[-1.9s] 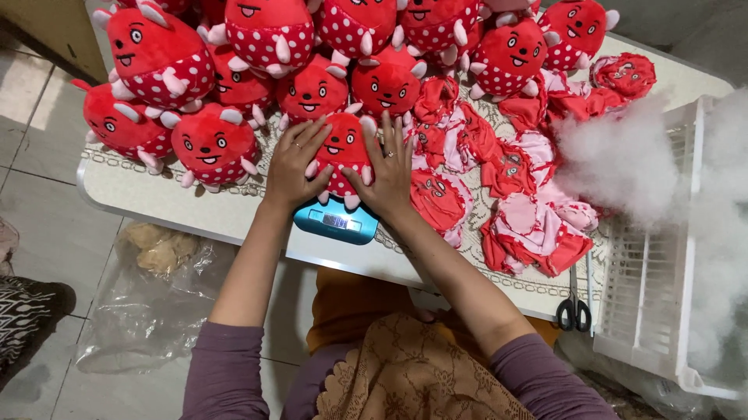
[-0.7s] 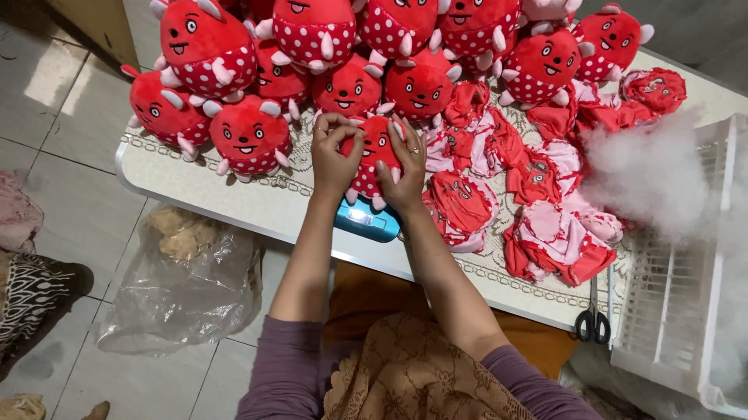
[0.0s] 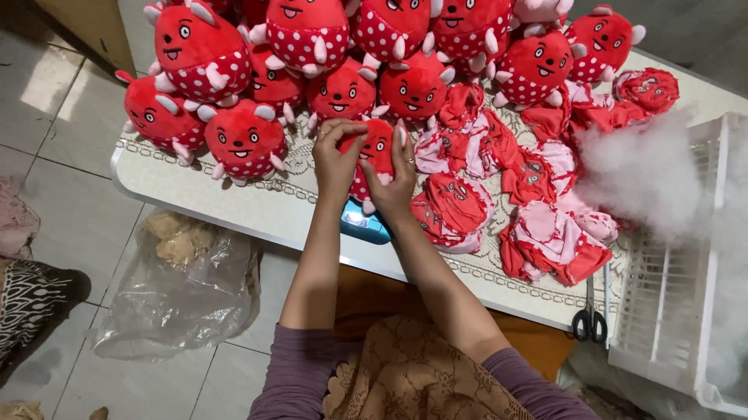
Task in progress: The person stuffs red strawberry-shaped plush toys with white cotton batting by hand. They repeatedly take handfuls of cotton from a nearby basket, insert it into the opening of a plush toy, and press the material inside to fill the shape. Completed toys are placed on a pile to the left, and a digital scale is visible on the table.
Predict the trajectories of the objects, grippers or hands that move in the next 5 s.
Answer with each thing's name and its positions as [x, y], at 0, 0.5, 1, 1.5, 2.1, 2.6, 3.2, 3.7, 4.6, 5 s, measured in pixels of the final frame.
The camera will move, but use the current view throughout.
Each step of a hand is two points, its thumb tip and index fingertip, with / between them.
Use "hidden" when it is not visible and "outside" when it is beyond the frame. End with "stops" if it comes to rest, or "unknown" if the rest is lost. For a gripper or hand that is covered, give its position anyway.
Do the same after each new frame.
red polka-dot plush toy: [372, 159] [370, 158] [368, 161] [368, 161] [368, 161] [407, 148] [519, 133] [524, 136] [532, 132] [531, 132]
left hand: [364, 137]/[366, 128] [366, 132]/[362, 107] [320, 121]/[332, 112] [320, 121]/[333, 110] [324, 123]/[334, 113] [380, 113]/[382, 99] [513, 106]/[507, 94] [525, 120]/[509, 91] [530, 147]/[528, 111] [519, 142]/[506, 105]
right hand: [362, 159]/[396, 126] [390, 152]/[398, 121] [420, 134]/[408, 114] [423, 136]/[409, 114] [415, 142]/[404, 120] [437, 138]/[439, 118] [557, 128]/[579, 98] [536, 128]/[584, 104] [528, 138]/[559, 112] [532, 146]/[573, 129]

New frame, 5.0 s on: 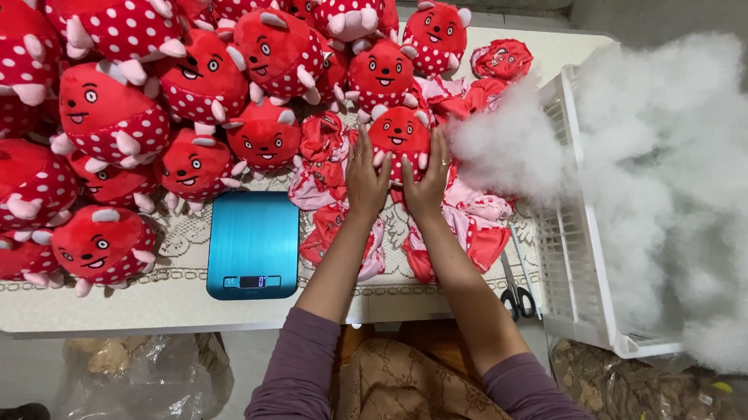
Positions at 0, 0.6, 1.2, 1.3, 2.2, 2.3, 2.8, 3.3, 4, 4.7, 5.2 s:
left hand: [392, 155]/[366, 126] [395, 157]/[391, 137] [396, 157]/[392, 130] [397, 158]/[395, 132] [380, 152]/[385, 131] [379, 153]/[384, 133] [389, 164]/[368, 126] [387, 168]/[371, 133] [400, 164]/[388, 132] stops
right hand: [402, 156]/[431, 130] [416, 155]/[412, 135] [396, 155]/[399, 144] [397, 154]/[400, 139] [394, 179]/[390, 142] [391, 174]/[391, 141] [394, 164]/[410, 163] [409, 169]/[406, 152] [416, 166]/[412, 162] [401, 160]/[416, 132] [414, 157]/[413, 135]

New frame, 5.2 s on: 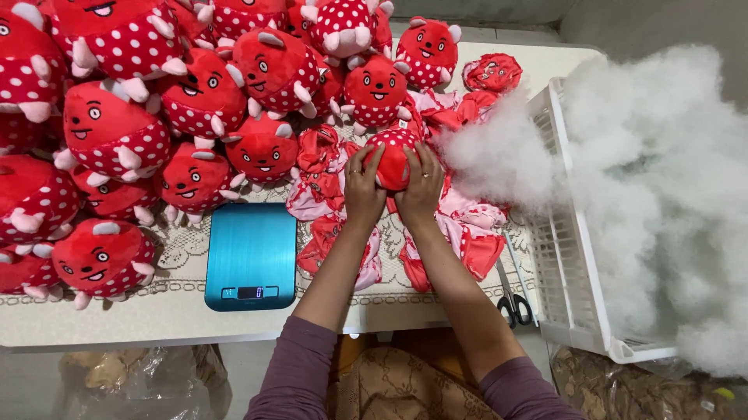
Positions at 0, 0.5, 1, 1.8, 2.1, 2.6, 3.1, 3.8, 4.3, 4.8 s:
small tuft of white cotton: hidden hidden hidden hidden hidden hidden [469, 169] [458, 167] [449, 165] [430, 165]
left hand: [380, 171]/[382, 145] [400, 178]/[396, 148] [395, 178]/[409, 157] [453, 162]/[455, 154] [461, 168]/[464, 136] [461, 165]/[476, 140] [454, 176]/[456, 171] [436, 164]/[435, 160] [436, 160]/[432, 161] [420, 162]/[421, 152]
right hand: [406, 169]/[404, 148] [402, 174]/[404, 150] [438, 168]/[432, 137] [459, 171]/[463, 145] [469, 153]/[469, 153] [469, 152]/[472, 148] [480, 152]/[485, 152] [439, 175]/[429, 152] [469, 160]/[459, 150] [438, 175]/[432, 150]

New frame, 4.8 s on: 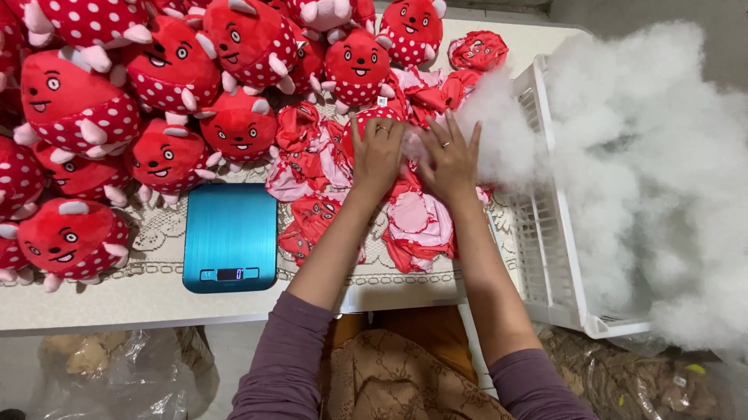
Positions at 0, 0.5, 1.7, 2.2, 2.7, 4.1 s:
left hand: [403, 141]/[403, 130] [398, 151]/[401, 117] [370, 149]/[365, 123] [371, 148]/[365, 122] [371, 149]/[366, 122] [429, 150]/[428, 113]
right hand: [421, 154]/[415, 128] [395, 176]/[392, 130] [379, 148]/[364, 118] [374, 164]/[368, 144] [370, 134]/[367, 111] [432, 146]/[433, 135]

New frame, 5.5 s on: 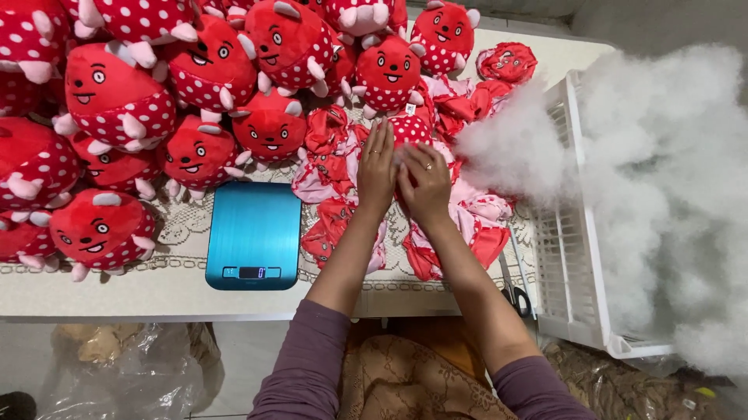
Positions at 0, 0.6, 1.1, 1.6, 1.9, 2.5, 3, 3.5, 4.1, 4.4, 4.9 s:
red polka-dot plush toy: [403, 145] [398, 146] [400, 150] [400, 148] [402, 150] [404, 149] [402, 146] [411, 142] [406, 161] stops
left hand: [399, 153]/[393, 125] [397, 152]/[395, 127] [409, 174]/[409, 129] [404, 175]/[407, 129] [399, 165]/[403, 130] [396, 177]/[406, 129] [394, 166]/[399, 127] [399, 159]/[400, 130] [397, 160]/[401, 145] [396, 174]/[417, 146] [407, 175]/[407, 157]
right hand: [402, 163]/[400, 156] [409, 144]/[398, 120] [416, 169]/[406, 124] [413, 138]/[404, 122] [414, 167]/[405, 128] [407, 147]/[407, 127] [418, 148]/[403, 126] [407, 161]/[428, 132] [405, 164]/[422, 139] [419, 165]/[421, 158] [409, 162]/[421, 145]

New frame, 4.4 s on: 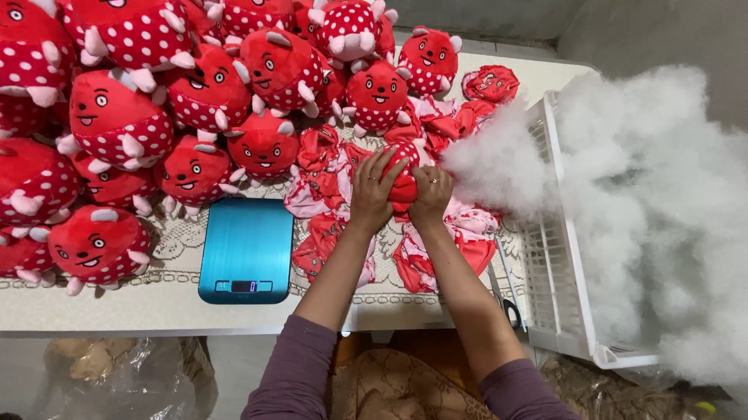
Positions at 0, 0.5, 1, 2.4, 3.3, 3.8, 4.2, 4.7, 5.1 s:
left hand: [390, 186]/[408, 158] [400, 186]/[400, 170] [391, 175]/[396, 166] [387, 178]/[398, 156] [397, 183]/[397, 172] [386, 178]/[394, 161] [406, 196]/[412, 155] [392, 187]/[406, 158] [386, 183]/[396, 162]
right hand: [412, 177]/[414, 170] [402, 174]/[413, 157] [397, 173]/[412, 160] [406, 173]/[413, 170] [405, 172]/[418, 153] [405, 167]/[410, 153] [410, 169]/[416, 158] [415, 169]/[413, 161] [408, 167]/[433, 157]

